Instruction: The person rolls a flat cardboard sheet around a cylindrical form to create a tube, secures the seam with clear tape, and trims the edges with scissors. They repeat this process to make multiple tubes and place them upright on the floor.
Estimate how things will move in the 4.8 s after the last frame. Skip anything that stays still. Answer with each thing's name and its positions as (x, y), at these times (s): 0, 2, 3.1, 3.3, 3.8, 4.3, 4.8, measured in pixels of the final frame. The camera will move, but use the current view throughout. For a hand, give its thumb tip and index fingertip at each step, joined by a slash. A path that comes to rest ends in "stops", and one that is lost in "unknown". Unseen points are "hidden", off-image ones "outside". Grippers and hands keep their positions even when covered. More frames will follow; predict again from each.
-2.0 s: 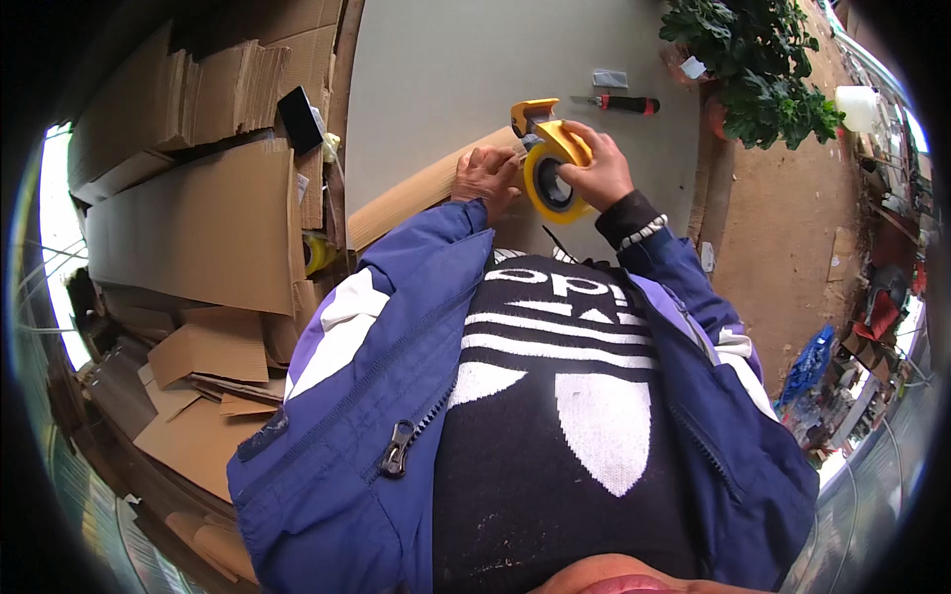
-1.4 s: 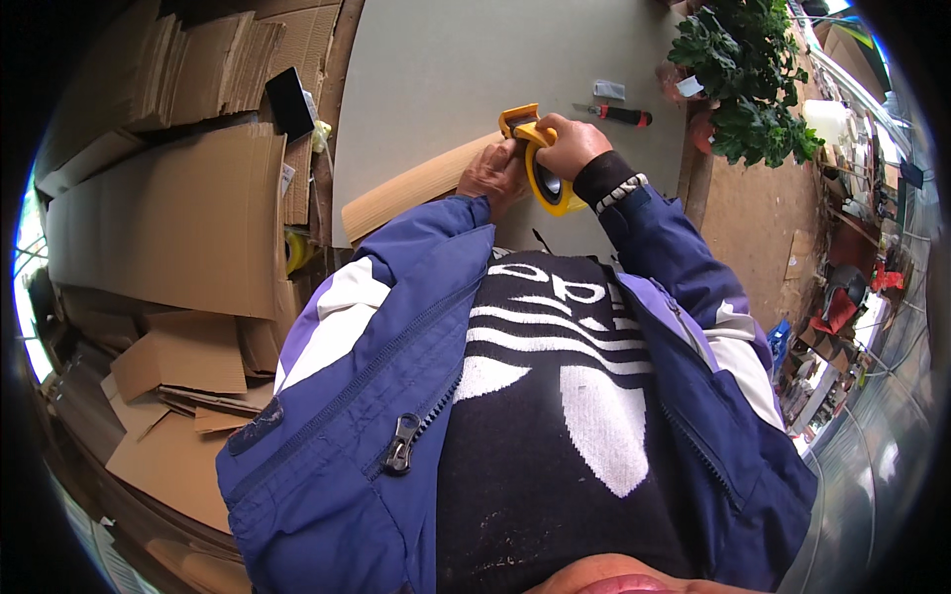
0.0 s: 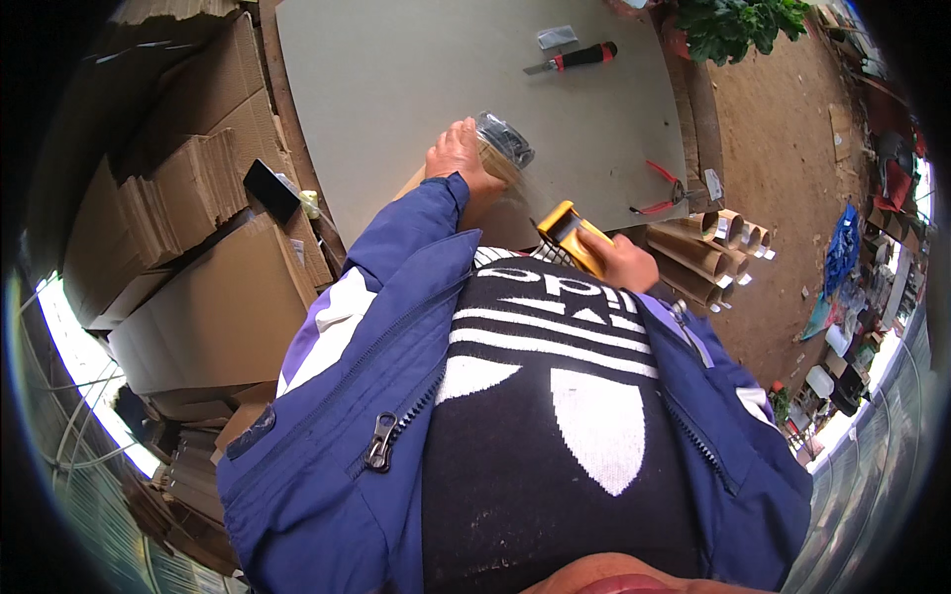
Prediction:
rolled cardboard tube: (450, 178) (475, 152) (647, 185) (649, 163) (633, 154) (548, 150) (589, 155)
yellow tape dispenser: (576, 242) (616, 115) (645, 130) (642, 136) (632, 152) (624, 195) (623, 204)
left hand: (502, 182)/(467, 118) (396, 126)/(390, 115) (517, 186)/(561, 160) (578, 207)/(602, 183) (598, 95)/(595, 125) (468, 177)/(465, 199) (494, 206)/(519, 152)
right hand: (584, 269)/(578, 234) (632, 128)/(650, 89) (672, 168)/(694, 107) (671, 177)/(691, 113) (677, 193)/(678, 128) (673, 210)/(636, 150) (661, 214)/(629, 163)

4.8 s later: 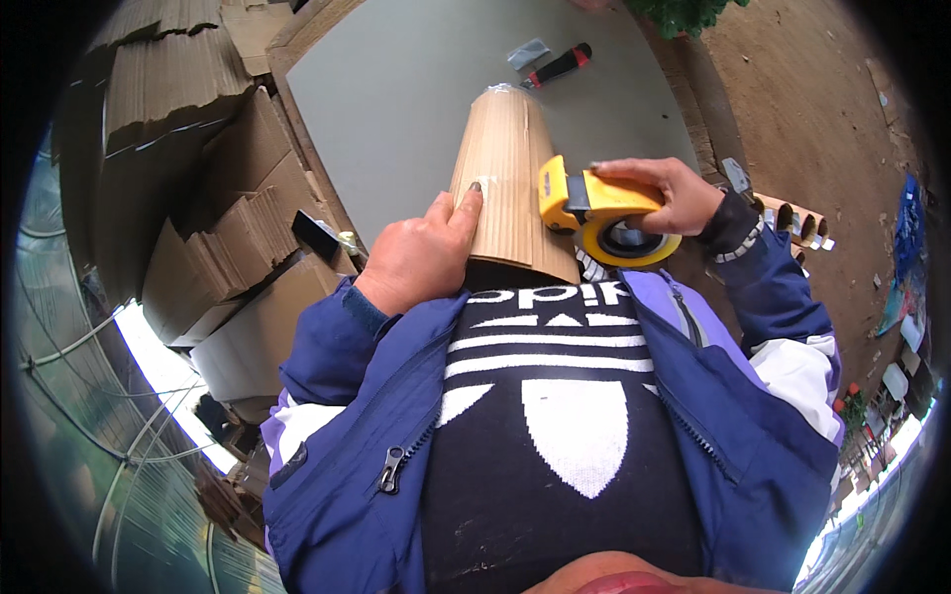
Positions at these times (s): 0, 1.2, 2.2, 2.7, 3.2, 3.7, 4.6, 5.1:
rolled cardboard tube: (510, 186) (470, 164) (403, 62) (408, 6) (390, 18) stops
yellow tape dispenser: (612, 214) (656, 137) (605, 176) stops
long flat cardboard sheet: (260, 330) (260, 330) (260, 330) (263, 366) (278, 362) (272, 352) (273, 355) (271, 360)
left hand: (454, 242)/(470, 189) (398, 200)/(403, 159) (415, 282)/(401, 276) (359, 310)/(357, 313) (376, 296)/(367, 292) (342, 340)/(343, 331) (342, 344)/(343, 356) (350, 346)/(352, 344)
right hand: (640, 222)/(596, 173) (666, 135)/(677, 124) (388, 42)/(388, 24) outside (326, 248)/(323, 232) (312, 265)/(314, 253) (337, 259)/(340, 253) (298, 338)/(295, 330)

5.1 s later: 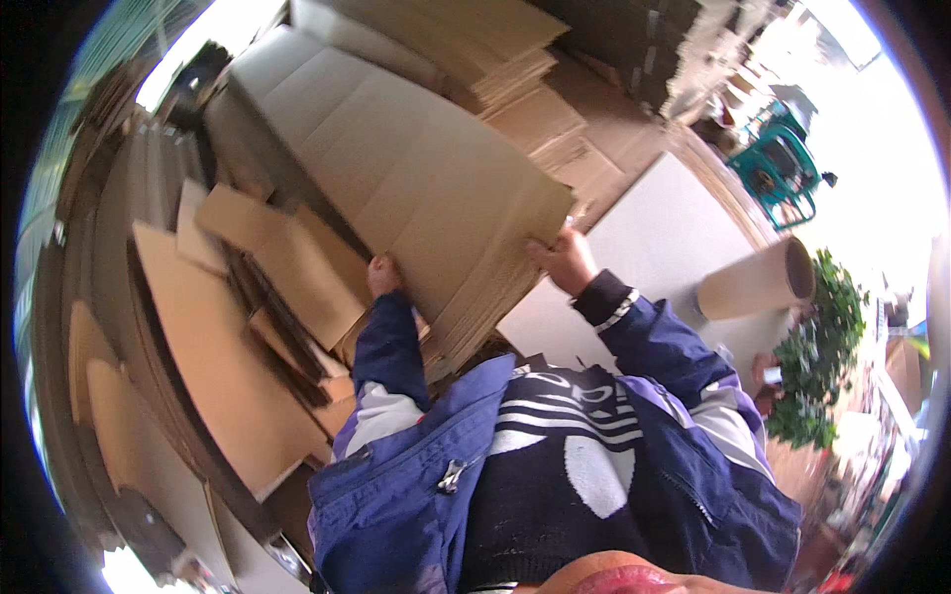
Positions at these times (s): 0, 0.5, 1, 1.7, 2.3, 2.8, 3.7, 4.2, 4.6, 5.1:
rolled cardboard tube: (755, 281) (755, 281) (755, 281) (755, 281) (739, 363) (626, 350) (631, 331) (638, 333) (618, 363) (604, 378)
long flat cardboard sheet: (401, 171) (591, 114) (709, 191) (646, 256) (676, 292) (677, 278) (668, 281) (656, 270) (634, 271) (625, 282)
left hand: (395, 257)/(392, 255) (458, 175)/(454, 159) (593, 140)/(590, 125) (564, 236)/(558, 211) (564, 316)/(558, 296) (539, 343)/(541, 333) (538, 346)/(533, 333) (631, 369)/(632, 353) (623, 397)/(621, 380) (611, 417)/(617, 415)
right hand: (523, 248)/(522, 238) (679, 309)/(692, 285) (634, 357)/(613, 362) (769, 296)/(784, 278) (769, 385)/(772, 377) (662, 339)/(681, 296) (658, 389)/(684, 346) (672, 384)/(687, 337) (654, 415)/(667, 361) (641, 428)/(655, 375)

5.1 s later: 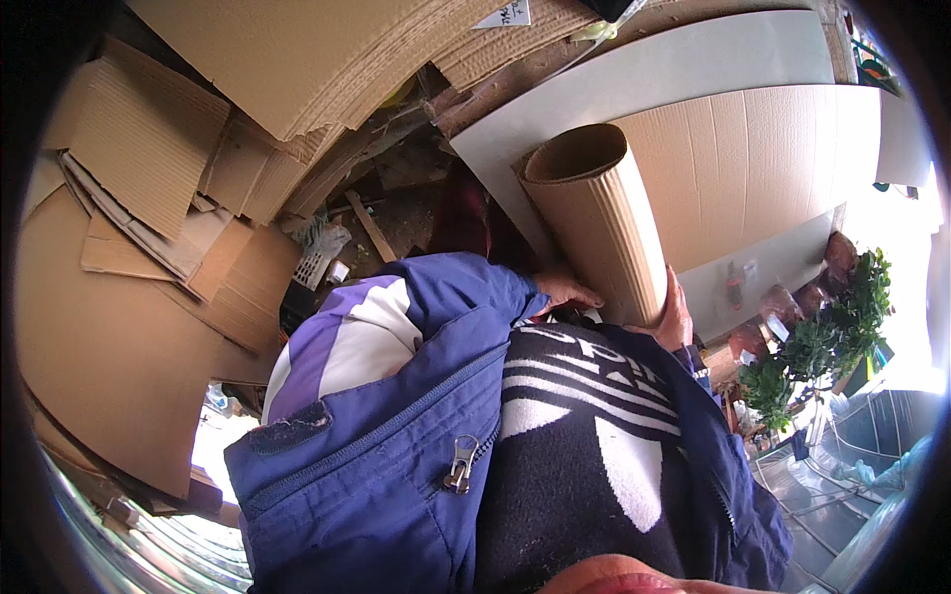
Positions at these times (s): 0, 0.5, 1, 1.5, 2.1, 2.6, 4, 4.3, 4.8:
rolled cardboard tube: (602, 223) (589, 228) (588, 221) (601, 215) (618, 221) (611, 219) (627, 203) (635, 200) (640, 206)
long flat cardboard sheet: (721, 171) (715, 174) (712, 172) (693, 222) (679, 192) (673, 191) (752, 189) (766, 168) (778, 162)
left hand: (599, 307)/(605, 294) (586, 316)/(594, 297) (561, 280)/(567, 266) (582, 280)/(590, 273) (586, 274)/(592, 260) (581, 275)/(587, 258) (618, 238)/(601, 223) (589, 169)/(557, 110) (595, 169)/(585, 146)
right hand: (628, 328)/(672, 266) (618, 327)/(660, 272) (620, 324)/(655, 258) (635, 300)/(668, 242) (629, 287)/(660, 226) (625, 285)/(656, 225) (629, 295)/(684, 251) (639, 300)/(689, 242) (652, 313)/(691, 246)

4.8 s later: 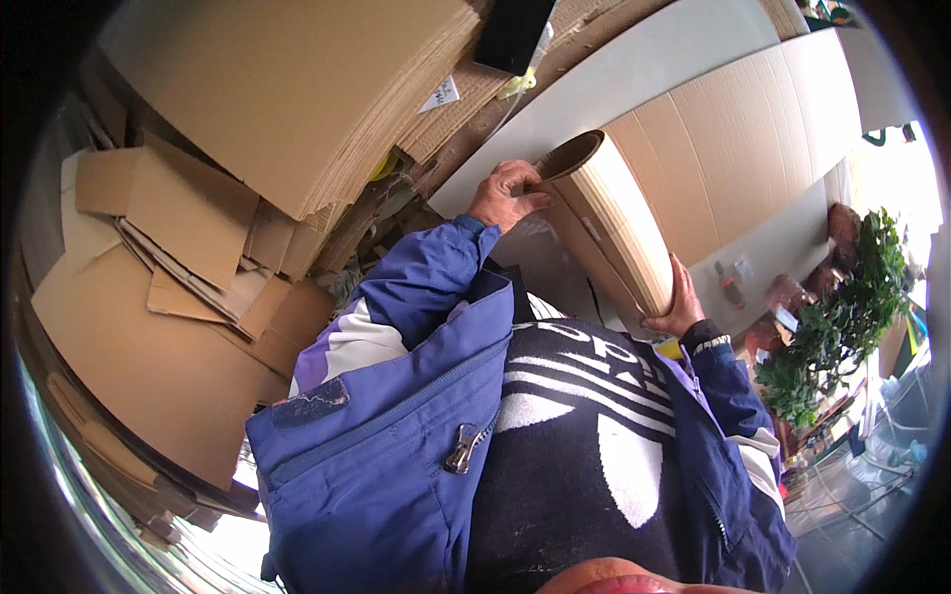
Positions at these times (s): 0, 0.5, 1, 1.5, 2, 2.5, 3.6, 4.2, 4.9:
rolled cardboard tube: (606, 226) (591, 226) (592, 227) (586, 233) (600, 223) (635, 243) (634, 220) (627, 197) (636, 199)
long flat cardboard sheet: (721, 148) (712, 164) (682, 170) (689, 174) (696, 184) (711, 183) (715, 168) (741, 144) (748, 138)
left hand: (549, 202)/(540, 183) (555, 129)/(575, 129) (586, 118)/(605, 136) (584, 146)/(614, 139) (597, 299)/(657, 270) (613, 277)/(668, 245) (623, 260)/(672, 230) (663, 290)/(685, 266) (682, 276)/(684, 260)
right hand: (645, 324)/(672, 254) (630, 326)/(662, 261) (621, 324)/(659, 263) (621, 326)/(654, 264) (626, 313)/(657, 250) (643, 328)/(660, 313) (656, 271)/(671, 251) (642, 315)/(690, 269) (662, 325)/(701, 267)

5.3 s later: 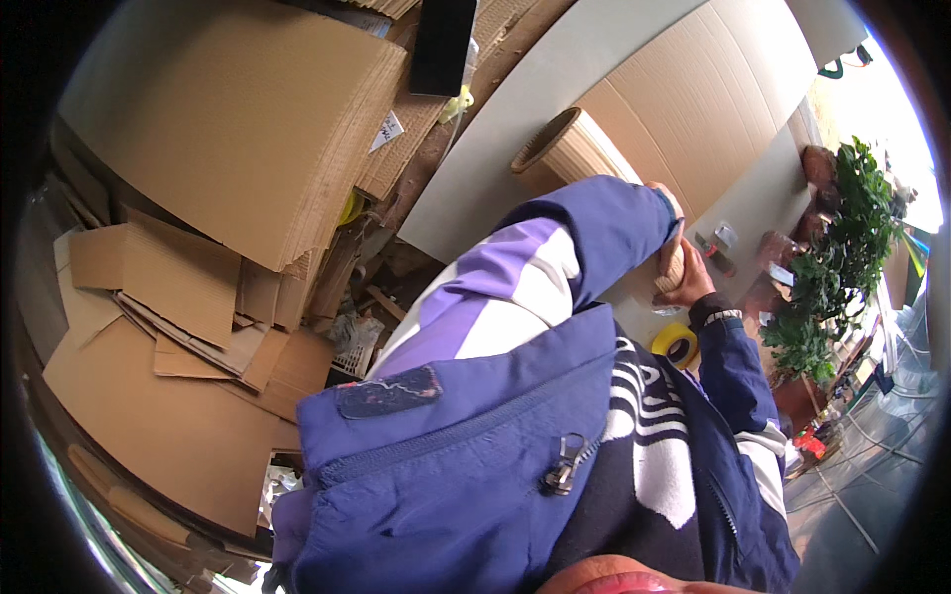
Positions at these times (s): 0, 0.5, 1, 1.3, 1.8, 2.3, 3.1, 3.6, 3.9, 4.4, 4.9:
rolled cardboard tube: (597, 175) (584, 230) (588, 235) (582, 234) (559, 220) (574, 229) (585, 239) stops
long flat cardboard sheet: (698, 104) (678, 148) (668, 158) (671, 150) (679, 140) (669, 147) (669, 159) (671, 159) (666, 156) (669, 154) (649, 137)
red and black knife: (716, 257) (716, 257) (701, 243) (689, 237) (584, 165) (634, 235) (694, 275) (696, 286) stops
left hand: (658, 262)/(659, 226) (590, 293)/(646, 255) (575, 283)/(636, 255) (582, 275)/(630, 259) (593, 281)/(616, 265) (586, 276)/(621, 261) (572, 273)/(627, 265) (577, 269)/(624, 264) (581, 273)/(631, 258) (594, 276)/(635, 258) (588, 284)/(639, 252)
right hand: (656, 300)/(677, 235) (622, 309)/(650, 245) (697, 253)/(711, 234) (682, 246)/(685, 227) (590, 176)/(569, 148) (634, 237)/(619, 210) (679, 286)/(684, 268) (656, 212)/(648, 210) (659, 209)/(653, 202) (658, 205)/(647, 201) (644, 192)/(641, 189)

